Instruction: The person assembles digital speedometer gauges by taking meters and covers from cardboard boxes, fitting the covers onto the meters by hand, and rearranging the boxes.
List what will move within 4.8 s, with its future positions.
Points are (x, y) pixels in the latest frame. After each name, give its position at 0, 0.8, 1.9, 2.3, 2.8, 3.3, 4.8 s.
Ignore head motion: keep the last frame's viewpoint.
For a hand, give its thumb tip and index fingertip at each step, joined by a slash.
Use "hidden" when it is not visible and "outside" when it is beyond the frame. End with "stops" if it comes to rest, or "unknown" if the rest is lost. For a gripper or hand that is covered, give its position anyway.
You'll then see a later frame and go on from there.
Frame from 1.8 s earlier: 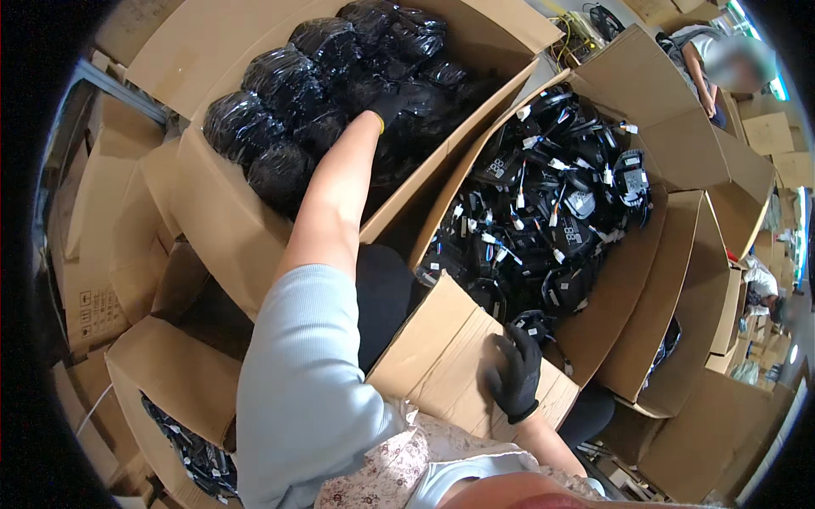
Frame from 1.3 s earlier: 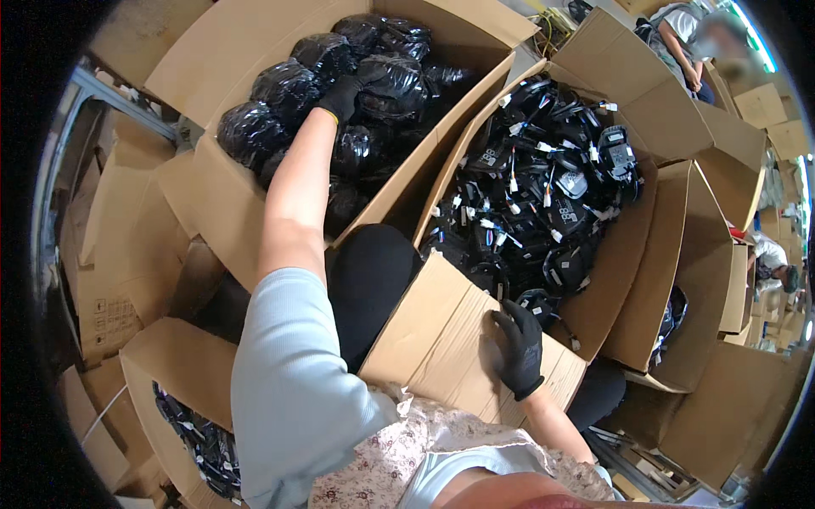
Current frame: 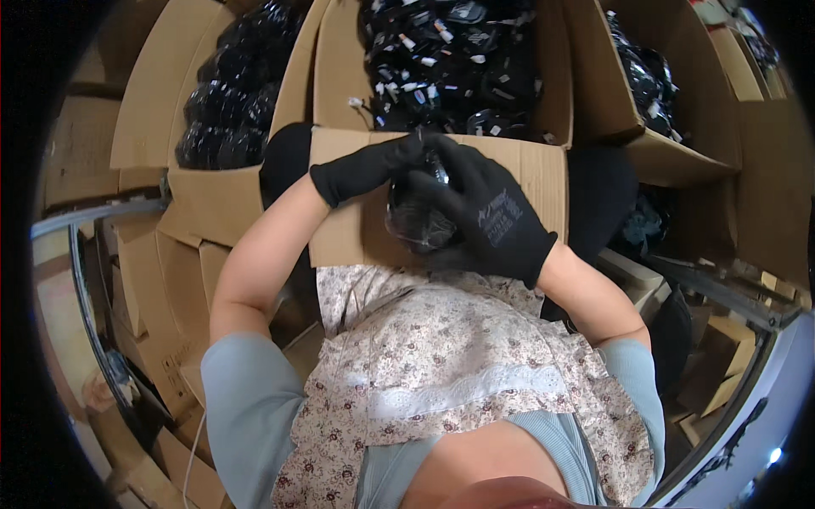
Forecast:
stack of film-wrapped black covers: (423, 207) (457, 207) stops
film-wrapped gauge cover: hidden (621, 38) (583, 37) (525, 28) (504, 27) (510, 25) (513, 48)
black digital speedometer with wires: hidden hidden (462, 48) (470, 48) (473, 30) (479, 20) (512, 33)
left hand: (423, 149)/(447, 142) (438, 176)/(459, 154) (448, 52)/(453, 47) (432, 27)/(441, 18) (465, 30)/(466, 14) (470, 33)/(464, 6) (482, 45)/(470, 19)
right hand: (437, 254)/(419, 173) (669, 63)/(629, 20) (609, 48)/(590, 19) (526, 48)/(544, 20) (477, 77)/(543, 12) (484, 81)/(543, 12) (551, 44)/(540, 38)

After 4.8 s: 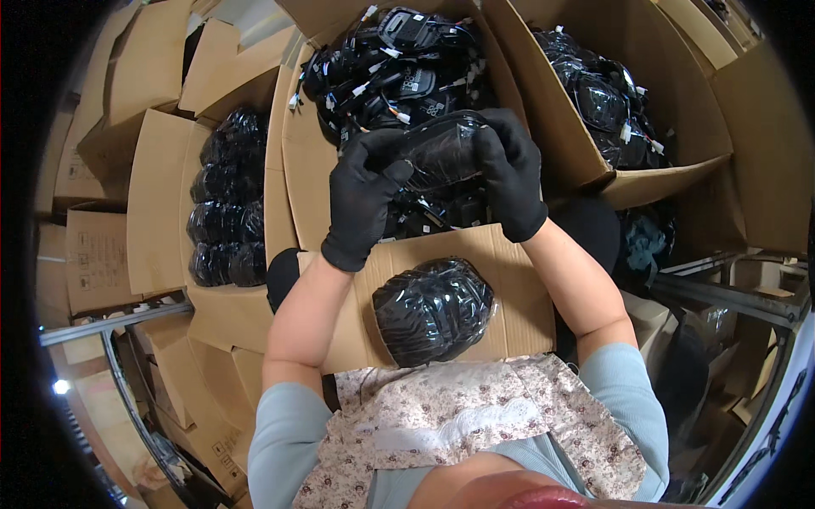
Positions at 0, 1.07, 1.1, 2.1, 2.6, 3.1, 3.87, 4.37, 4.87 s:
film-wrapped gauge cover: (442, 153) (418, 130) (420, 133) (418, 165) (424, 139) (430, 149) (413, 147) (430, 155) (636, 76)
black digital speedometer with wires: (437, 136) (413, 117) (415, 120) (417, 154) (422, 121) (426, 137) (406, 131) (421, 138) (633, 88)
left hand: (409, 164)/(395, 132) (373, 136)/(379, 114) (355, 127)/(368, 106) (409, 165)/(396, 148) (394, 155)/(380, 113) (397, 147)/(399, 130) (392, 174)/(372, 148) (408, 195)/(400, 172) (351, 177)/(350, 159)
right hand: (478, 135)/(469, 127) (461, 136)/(464, 100) (465, 131)/(462, 103) (429, 171)/(436, 150) (467, 136)/(468, 97) (442, 145)/(451, 115) (434, 177)/(453, 137) (437, 196)/(434, 173) (642, 69)/(648, 70)

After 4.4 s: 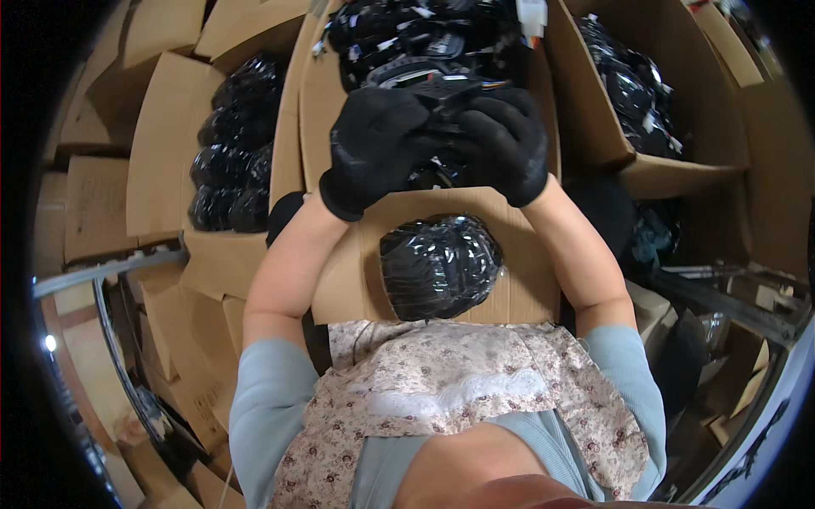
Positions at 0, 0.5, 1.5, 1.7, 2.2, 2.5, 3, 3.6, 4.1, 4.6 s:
stack of film-wrapped black covers: (441, 265) (441, 265) (416, 270) (421, 272) (427, 262) (429, 271) stops
film-wrapped gauge cover: (446, 108) (651, 68) (622, 79) stops
black digital speedometer with wires: (439, 89) (647, 78) hidden hidden hidden hidden hidden hidden hidden hidden
film-wrapped gauge cover: hidden hidden hidden hidden hidden (422, 258) (462, 154) (487, 127) (468, 100) (438, 107)
black digital speedometer with wires: hidden hidden (420, 141) (401, 135) (358, 203) (359, 210) (360, 175) (404, 131) (412, 130) (410, 119)
left hand: (420, 145)/(415, 118) (361, 129)/(361, 112) (406, 143)/(413, 135) (366, 141)/(373, 118) (348, 210)/(333, 168) (346, 228)/(335, 178) (343, 136)/(358, 114) (361, 128)/(390, 107) (387, 132)/(393, 126) (385, 123)/(405, 106)
right hand: (449, 148)/(450, 123) (658, 61)/(663, 64) (429, 306)/(394, 248) (443, 311)/(402, 247) (504, 313)/(458, 213) (457, 298)/(404, 212) (503, 168)/(440, 103) (542, 101)/(465, 86) (474, 102)/(470, 61) (420, 153)/(439, 81)

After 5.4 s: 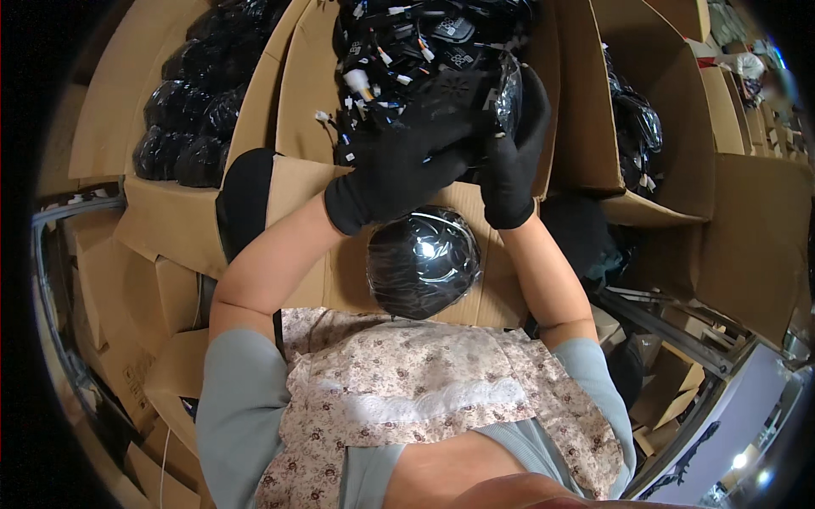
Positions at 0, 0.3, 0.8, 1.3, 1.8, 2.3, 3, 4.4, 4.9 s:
film-wrapped gauge cover: (506, 97) (500, 107) (449, 127) (433, 130) (488, 114) (499, 117) (494, 124) (481, 138) (479, 108)
black digital speedometer with wires: (452, 104) (460, 111) (418, 139) (390, 134) (430, 127) (432, 128) (458, 125) (500, 104) (485, 84)
left hand: (456, 164)/(488, 120) (464, 167)/(504, 123) (436, 177)/(419, 98) (403, 155)/(399, 128) (449, 176)/(435, 64) (447, 176)/(439, 63) (459, 172)/(468, 123) (445, 145)/(461, 114) (438, 129)/(440, 94)
right hand: (486, 128)/(526, 70) (531, 108)/(506, 71) (489, 102)/(439, 87) (483, 104)/(425, 89) (465, 158)/(504, 82) (464, 162)/(534, 82) (433, 171)/(519, 104) (470, 160)/(501, 137) (451, 166)/(528, 95)

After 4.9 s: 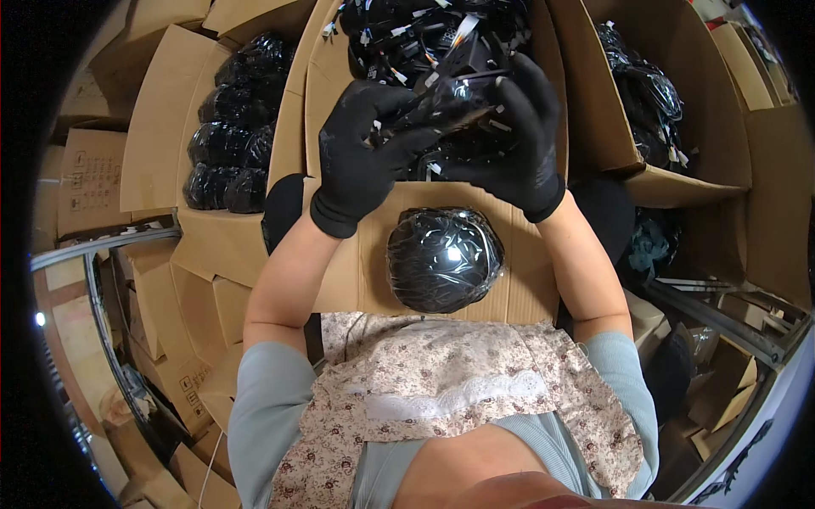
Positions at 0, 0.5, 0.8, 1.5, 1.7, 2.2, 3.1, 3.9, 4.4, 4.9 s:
film-wrapped gauge cover: (452, 107) (468, 116) (463, 109) (449, 129) (444, 119) (454, 133) (468, 120) (457, 100) (453, 121) (463, 113)
black digital speedometer with wires: (452, 84) (431, 112) (431, 114) (415, 118) (411, 112) (452, 119) (465, 103) (460, 83) (454, 110) (467, 103)
left hand: (423, 134)/(412, 103) (447, 209)/(441, 78) (444, 192)/(439, 81) (432, 212)/(429, 85) (444, 164)/(431, 86) (444, 154)/(432, 110) (459, 129)/(456, 82) (429, 109)/(399, 78) (455, 124)/(441, 101) (451, 141)/(451, 120)
right hand: (444, 166)/(486, 84) (440, 193)/(488, 71) (444, 197)/(482, 68) (438, 224)/(465, 86) (423, 199)/(461, 92) (476, 145)/(485, 119) (488, 115)/(492, 94) (480, 120)/(498, 76) (459, 128)/(470, 82) (459, 149)/(475, 91)

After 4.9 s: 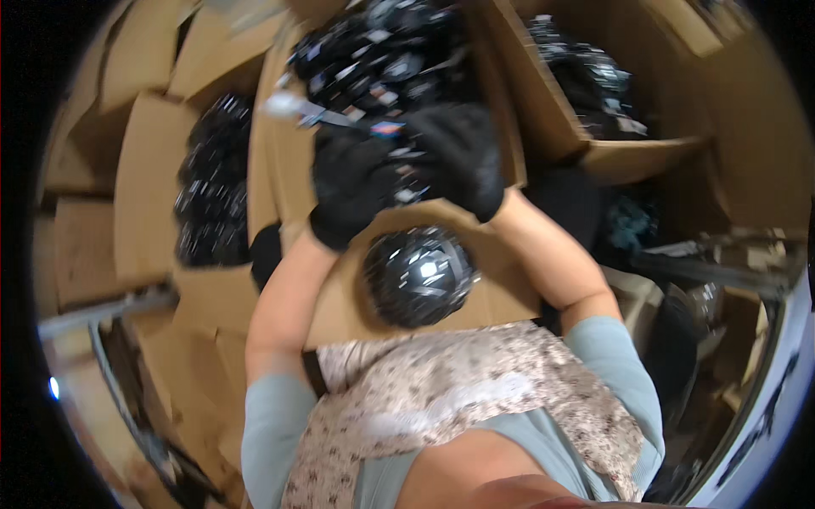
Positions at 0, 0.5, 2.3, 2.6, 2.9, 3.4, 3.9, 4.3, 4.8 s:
film-wrapped gauge cover: (405, 140) (592, 75) (585, 68) stops
black digital speedometer with wires: (401, 130) (592, 81) hidden hidden hidden hidden hidden hidden hidden
film-wrapped gauge cover: hidden hidden (520, 55) (500, 56) (406, 107) (395, 120) (404, 142) (401, 144) (392, 125)
black digital speedometer with wires: hidden hidden (451, 125) (420, 97) (369, 108) (370, 135) (394, 130) (394, 133) (385, 109)
left hand: (396, 168)/(390, 148) (337, 166)/(328, 140) (442, 151)/(449, 135) (405, 111)/(402, 101) (360, 138)/(367, 111) (374, 169)/(368, 126) (377, 167)/(367, 142) (392, 150)/(375, 115) (364, 148)/(355, 120)
right hand: (405, 173)/(402, 118) (610, 63)/(617, 61) (566, 59)/(537, 36) (512, 66)/(507, 34) (406, 159)/(410, 84) (392, 182)/(396, 108) (438, 115)/(431, 87) (418, 133)/(419, 123) (427, 110)/(424, 89)

